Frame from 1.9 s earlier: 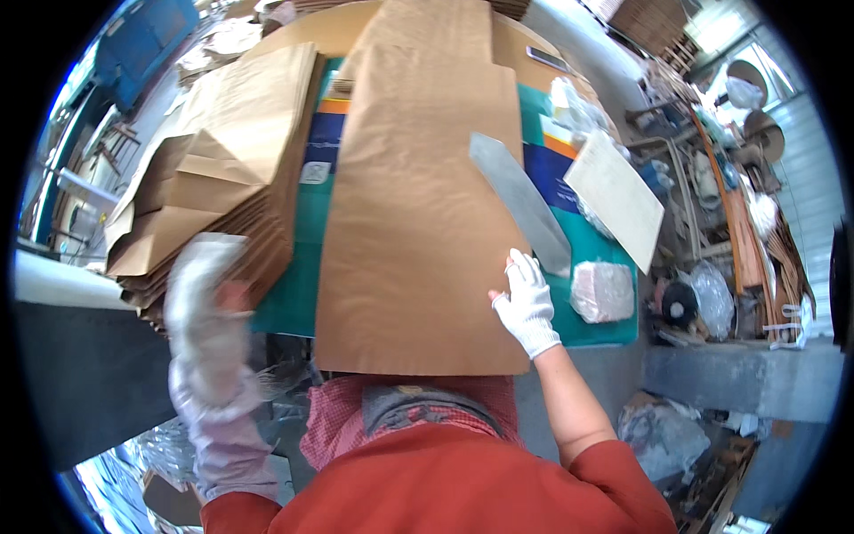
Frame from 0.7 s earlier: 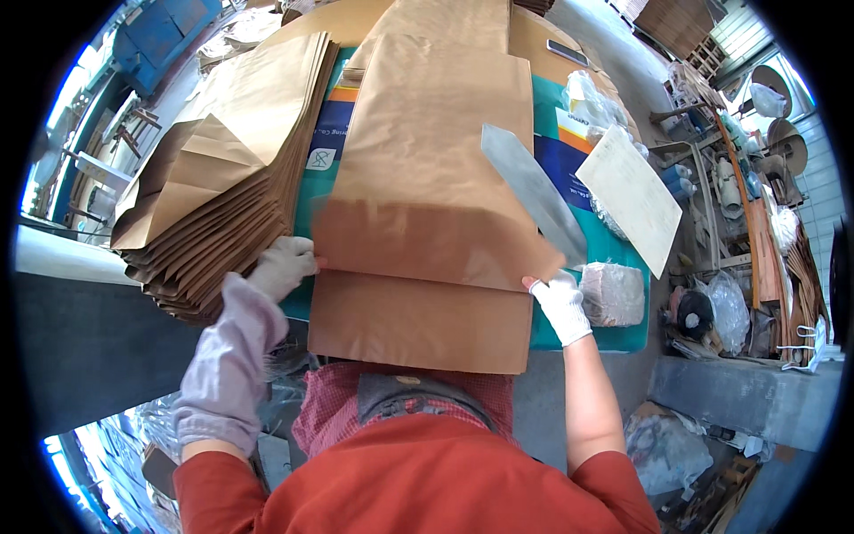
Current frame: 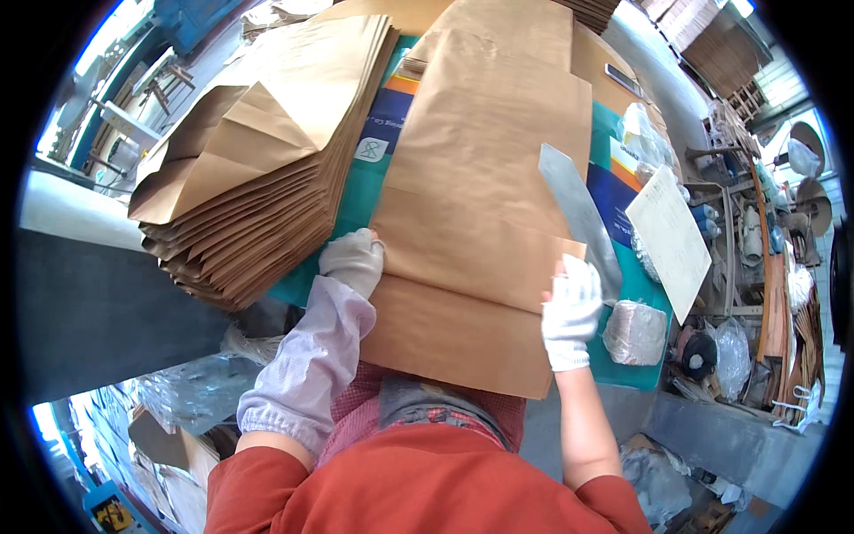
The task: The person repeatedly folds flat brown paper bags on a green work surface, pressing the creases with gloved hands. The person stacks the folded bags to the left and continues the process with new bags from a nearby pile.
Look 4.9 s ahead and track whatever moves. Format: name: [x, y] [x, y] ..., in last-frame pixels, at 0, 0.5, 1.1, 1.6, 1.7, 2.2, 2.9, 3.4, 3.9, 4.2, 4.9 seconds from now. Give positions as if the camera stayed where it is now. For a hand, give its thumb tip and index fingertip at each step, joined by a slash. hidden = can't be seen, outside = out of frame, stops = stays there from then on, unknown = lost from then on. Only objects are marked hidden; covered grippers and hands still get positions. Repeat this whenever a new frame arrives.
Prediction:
gray metal template plate: [580, 218] [580, 218] [580, 218] [580, 218] [580, 218] [580, 218] [580, 218] [580, 218] [580, 218] [580, 218] [516, 221]
brown paper bag: [483, 187] [493, 182] [496, 175] [508, 179] [511, 181] [500, 213] [493, 205] [488, 203] [489, 210] stops
left hand: [376, 239]/[367, 243] [467, 303]/[501, 259] [476, 229]/[465, 189] [452, 279]/[469, 229] [460, 270]/[471, 228] [427, 332]/[427, 298] [475, 322]/[489, 294] [490, 275]/[483, 243] [407, 293]/[410, 252] [407, 307]/[418, 256] [462, 297]/[459, 234]
right hand: [545, 286]/[565, 261] [451, 281]/[463, 233] [538, 300]/[560, 269] [501, 294]/[529, 248] [505, 301]/[523, 268] [599, 332]/[567, 300] [514, 322]/[539, 282] [508, 313]/[532, 278] [487, 287]/[516, 247] [486, 285]/[516, 246] [585, 247]/[588, 250]

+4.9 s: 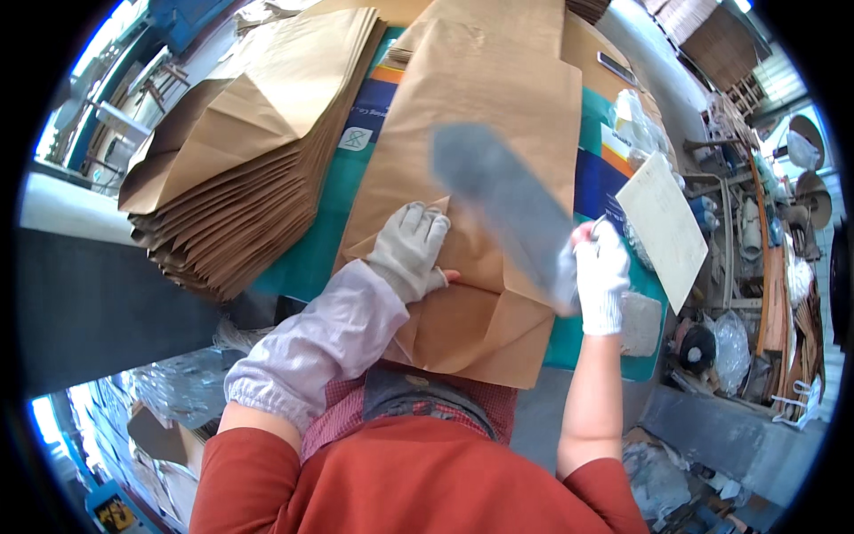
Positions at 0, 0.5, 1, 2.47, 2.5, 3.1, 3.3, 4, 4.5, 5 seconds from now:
gray metal template plate: [504, 207] [443, 280] [437, 279] [426, 275] [428, 275] [449, 252] [447, 250] [440, 241] [551, 199] [551, 199]
brown paper bag: [470, 194] [468, 195] [461, 195] [445, 182] [447, 181] [469, 153] [457, 153] [460, 156] [405, 143] [226, 103]
left hand: [448, 284]/[445, 221] [383, 314]/[394, 278] [381, 314]/[389, 279] [364, 303]/[376, 284] [365, 300]/[374, 283] [418, 254]/[402, 220] [397, 286]/[412, 251] [362, 261]/[347, 233] [272, 160]/[282, 157] [147, 173]/[145, 174]
right hand: [575, 233]/[578, 236] [501, 263]/[508, 263] [496, 262]/[503, 261] [484, 321]/[479, 310] [484, 324]/[482, 311] [477, 267]/[507, 253] [474, 293]/[481, 267] [505, 251]/[532, 234] [495, 260]/[498, 248] [285, 178]/[282, 174]

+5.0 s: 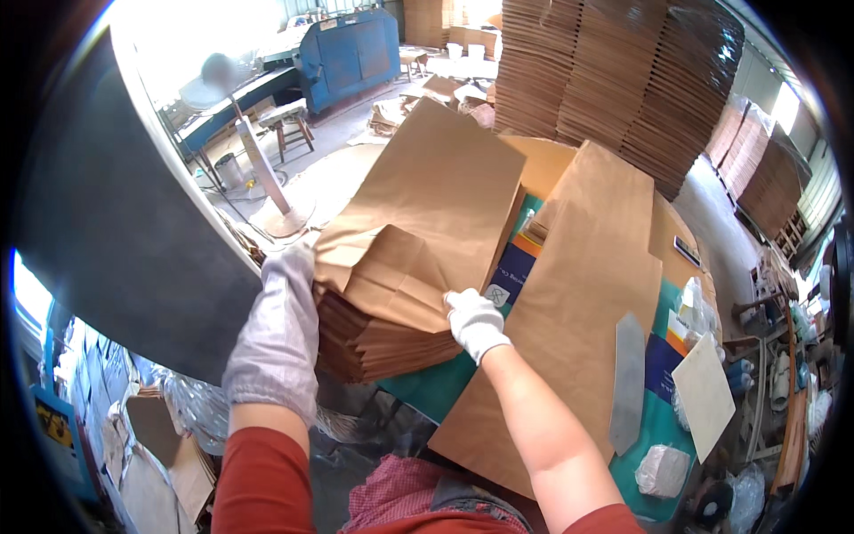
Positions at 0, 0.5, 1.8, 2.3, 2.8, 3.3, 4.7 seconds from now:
brown paper bag: [419, 214] [432, 227] stops
brown paper bag: [560, 347] [558, 363] [571, 346] [568, 344] [577, 344] [576, 341] [584, 363]
left hand: [311, 222]/[306, 220] [360, 320]/[365, 284] [475, 363]/[459, 364] [476, 361]/[464, 362] [485, 367]/[485, 339] [488, 402]/[506, 356] [498, 423]/[507, 411]
right hand: [452, 307]/[447, 301] [562, 447]/[590, 421] [605, 437]/[611, 448] [604, 439]/[617, 434] [565, 429]/[587, 403] [576, 437]/[605, 407] [649, 464]/[625, 437]

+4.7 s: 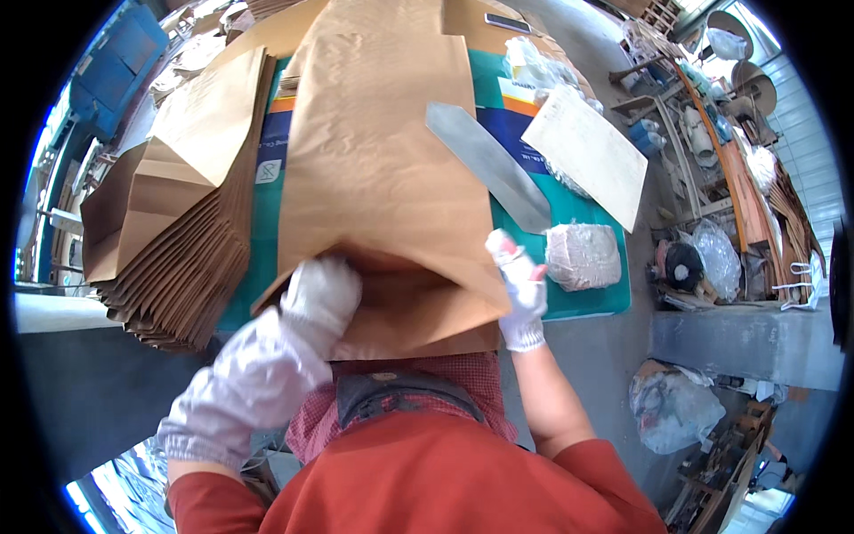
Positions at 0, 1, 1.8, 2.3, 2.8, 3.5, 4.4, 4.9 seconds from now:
gray metal template plate: [490, 164] [490, 164] [490, 164] [481, 153] [423, 173] [369, 274] [377, 273] [374, 269]
brown paper bag: [384, 180] [377, 180] [372, 184] [373, 187] [366, 190] [361, 187] [381, 187] [372, 177]
left hand: [342, 295]/[344, 277] [397, 236]/[392, 196] [331, 295]/[314, 245] [353, 301]/[331, 244] [381, 271]/[356, 218] [335, 326]/[327, 289] [317, 326]/[321, 290] [325, 310]/[330, 291]
right hand: [546, 260]/[498, 238] [432, 287]/[439, 241] [404, 266]/[413, 217] [500, 193]/[525, 176] [484, 188]/[490, 184] [427, 243]/[433, 237] [384, 308]/[378, 261] [435, 301]/[432, 287]

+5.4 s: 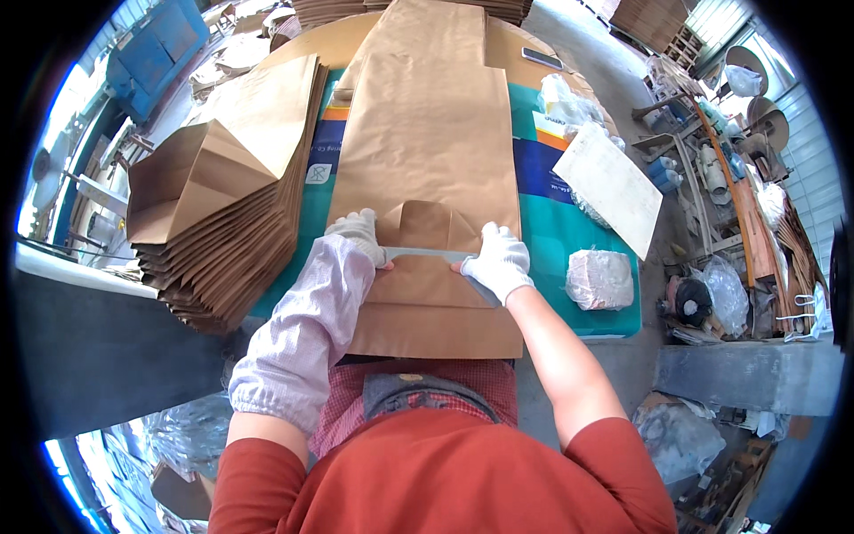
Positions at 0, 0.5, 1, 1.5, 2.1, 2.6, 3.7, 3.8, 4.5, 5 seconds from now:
gray metal template plate: [427, 255] [420, 277] [441, 220] [501, 204] [509, 197] stops
brown paper bag: [427, 187] [423, 191] [429, 181] [439, 202] [432, 209] [432, 199] [248, 145] stops
brown paper bag: hidden hidden hidden hidden hidden [353, 331] [417, 210] [422, 209] [434, 209] [427, 181]
left hand: [388, 267]/[369, 227] [410, 312]/[425, 263] [341, 274]/[328, 268] [343, 279]/[345, 274] [341, 277]/[345, 274] [331, 227]/[336, 226] [163, 262]/[149, 224] [292, 281]/[296, 248] [338, 280]/[349, 255] [341, 258]/[332, 266]
right hand: [459, 263]/[489, 241] [438, 312]/[438, 267] [492, 231]/[511, 216] [513, 289]/[522, 265] [394, 243]/[394, 241] [498, 276]/[503, 272] [461, 288]/[477, 259] [494, 289]/[511, 260] [527, 274]/[531, 259] [516, 267]/[531, 279]

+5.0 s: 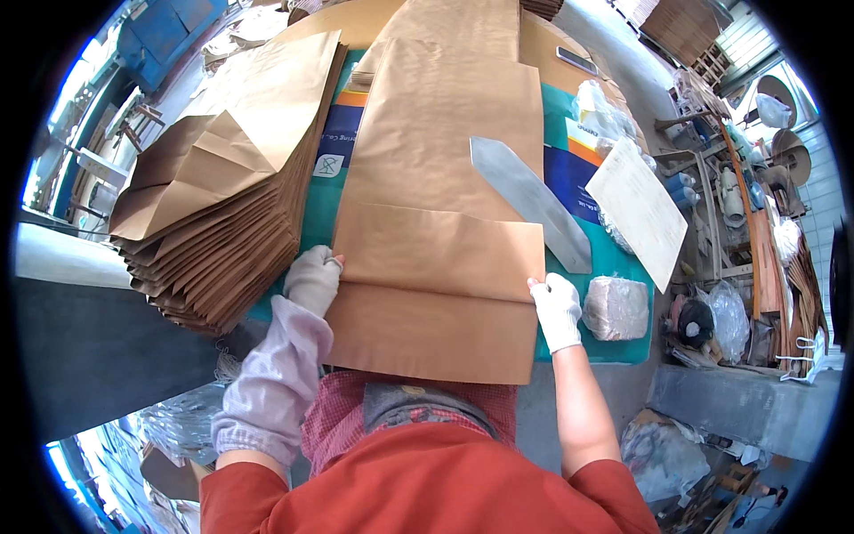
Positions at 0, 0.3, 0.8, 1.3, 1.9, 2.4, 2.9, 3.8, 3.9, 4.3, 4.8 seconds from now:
brown paper bag: [443, 184] [435, 186] [445, 184] [446, 182] [457, 180] [455, 202] [460, 210] [447, 204] [454, 203] [444, 207] [440, 209]
left hand: [341, 258]/[331, 266] [344, 252]/[335, 260] [351, 252]/[335, 243] [373, 286]/[365, 226] [403, 283]/[410, 226] [415, 214]/[408, 204] [441, 357]/[452, 332] [461, 278]/[455, 251] [463, 277]/[462, 251] [366, 293]/[370, 258] [388, 316]/[387, 259]
right hand: [529, 282]/[544, 297] [535, 290]/[548, 282] [477, 285]/[487, 245] [496, 288]/[514, 246] [480, 329]/[498, 279] [437, 372]/[435, 359] [572, 312]/[533, 284] [483, 312]/[500, 272] [485, 314]/[502, 275] [452, 282]/[471, 239] [473, 265]/[485, 232]

